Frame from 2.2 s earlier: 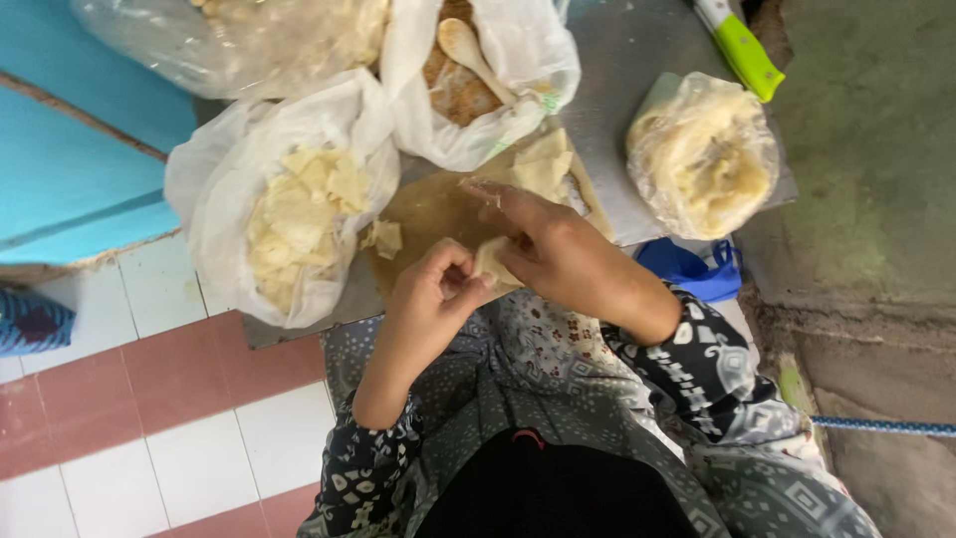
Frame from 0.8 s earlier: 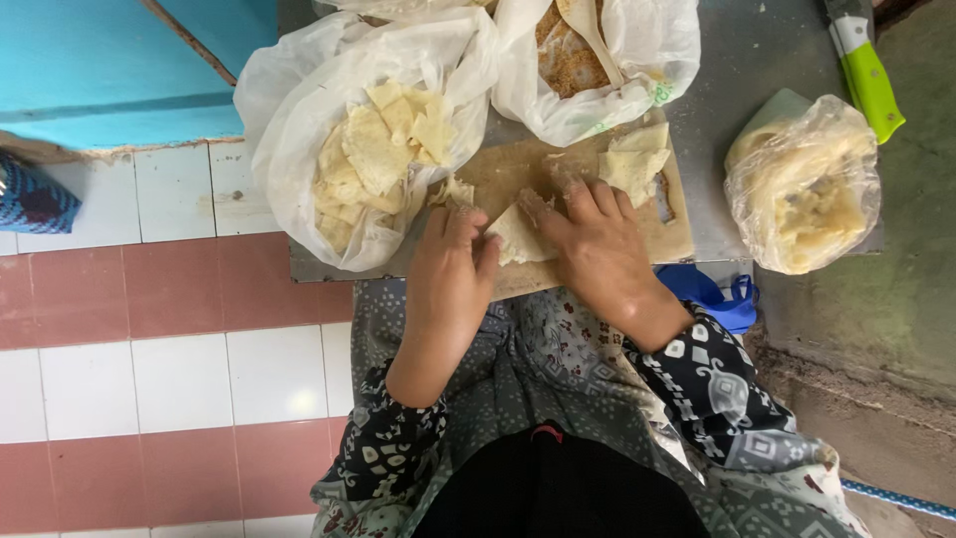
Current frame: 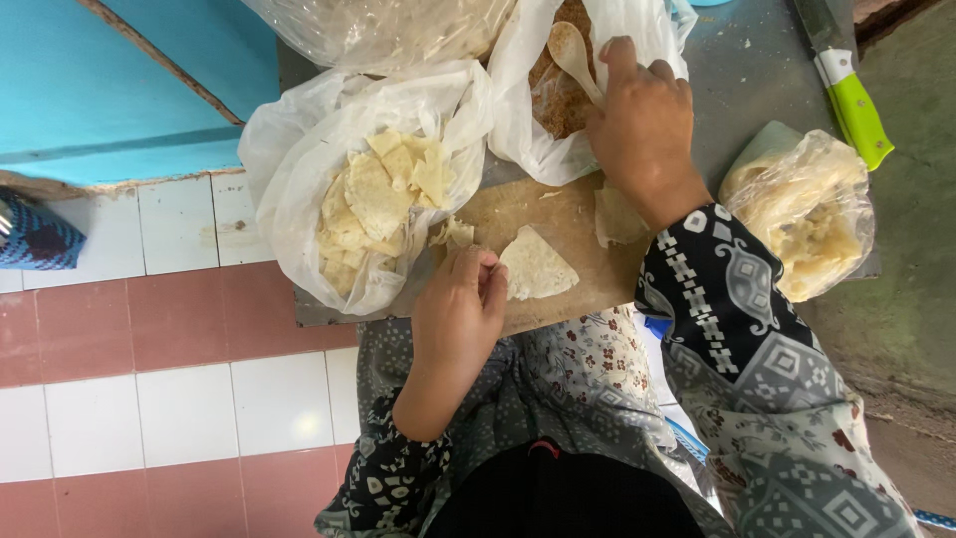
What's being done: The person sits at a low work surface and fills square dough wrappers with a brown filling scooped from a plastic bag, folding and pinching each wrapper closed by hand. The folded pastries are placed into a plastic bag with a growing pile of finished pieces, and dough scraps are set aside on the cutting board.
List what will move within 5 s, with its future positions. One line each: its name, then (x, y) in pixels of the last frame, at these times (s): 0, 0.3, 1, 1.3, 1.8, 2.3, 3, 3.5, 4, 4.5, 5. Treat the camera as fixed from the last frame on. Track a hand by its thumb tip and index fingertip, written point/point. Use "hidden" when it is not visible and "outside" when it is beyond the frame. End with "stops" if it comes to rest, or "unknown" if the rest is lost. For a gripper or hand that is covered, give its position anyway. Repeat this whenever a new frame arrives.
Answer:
triangular pale dough wrapper: (536, 267) (536, 267) (536, 267) (536, 267) (534, 261) (542, 260) (534, 259) (527, 256) (528, 257) (531, 247) (523, 254)
small cream plastic spoon: (575, 61) (592, 81) (584, 106) (605, 148) (565, 271) (599, 171) (581, 115) stops
left hand: (502, 268)/(490, 262) (501, 269)/(491, 269) (500, 272)/(491, 270) (500, 267)/(493, 267) (504, 273)/(498, 257) (509, 275)/(515, 260) (516, 277)/(514, 268) (519, 282)/(517, 261) (522, 308)/(516, 281) (521, 275)/(512, 262) (514, 285)/(503, 267)
right hand: (606, 98)/(610, 56) (637, 90)/(630, 83) (636, 93)/(630, 99) (676, 139)/(666, 144) (603, 304)/(595, 285) (638, 210)/(632, 201) (562, 263)/(570, 256) (544, 269)/(551, 250) (556, 300)/(540, 273) (540, 275)/(550, 269) (537, 279)/(536, 262)

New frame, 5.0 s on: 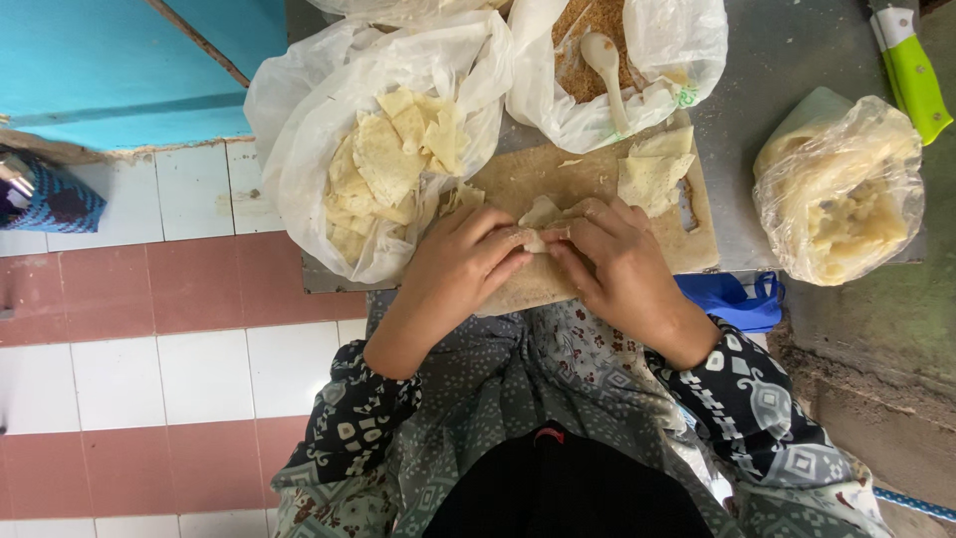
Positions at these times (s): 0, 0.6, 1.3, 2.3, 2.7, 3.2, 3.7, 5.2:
triangular pale dough wrapper: (539, 226) (537, 225) (541, 222) (541, 223) (540, 220) (537, 222) (534, 224) (543, 207)
left hand: (528, 258)/(517, 240) (525, 225)/(518, 218) (529, 250)/(516, 237) (530, 252)/(529, 231) (529, 254)/(526, 237) (524, 237)/(520, 216) (529, 238)/(517, 219) (529, 226)/(532, 191)
right hand: (553, 253)/(552, 235) (547, 235)/(557, 229) (560, 249)/(560, 234) (549, 253)/(552, 240) (552, 245)/(554, 234) (549, 244)/(554, 228) (546, 246)/(542, 223) (552, 229)/(547, 201)

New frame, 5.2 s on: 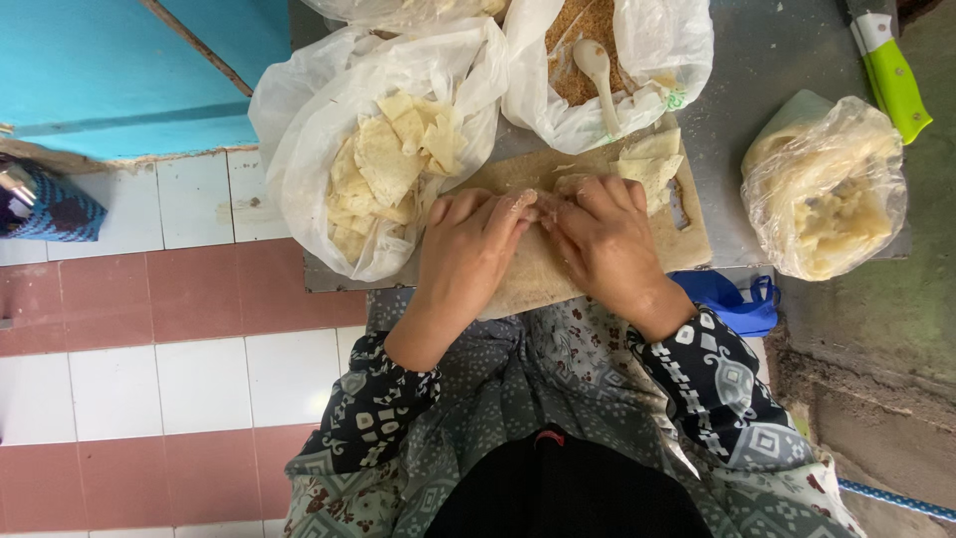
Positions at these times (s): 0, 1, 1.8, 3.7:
triangular pale dough wrapper: (539, 208) (536, 179) (537, 166) hidden
left hand: (525, 226)/(528, 192) (356, 196)/(303, 165) (344, 208)/(282, 182) outside
right hand: (548, 230)/(543, 202) (545, 201)/(541, 161) (547, 186)/(547, 165) unknown

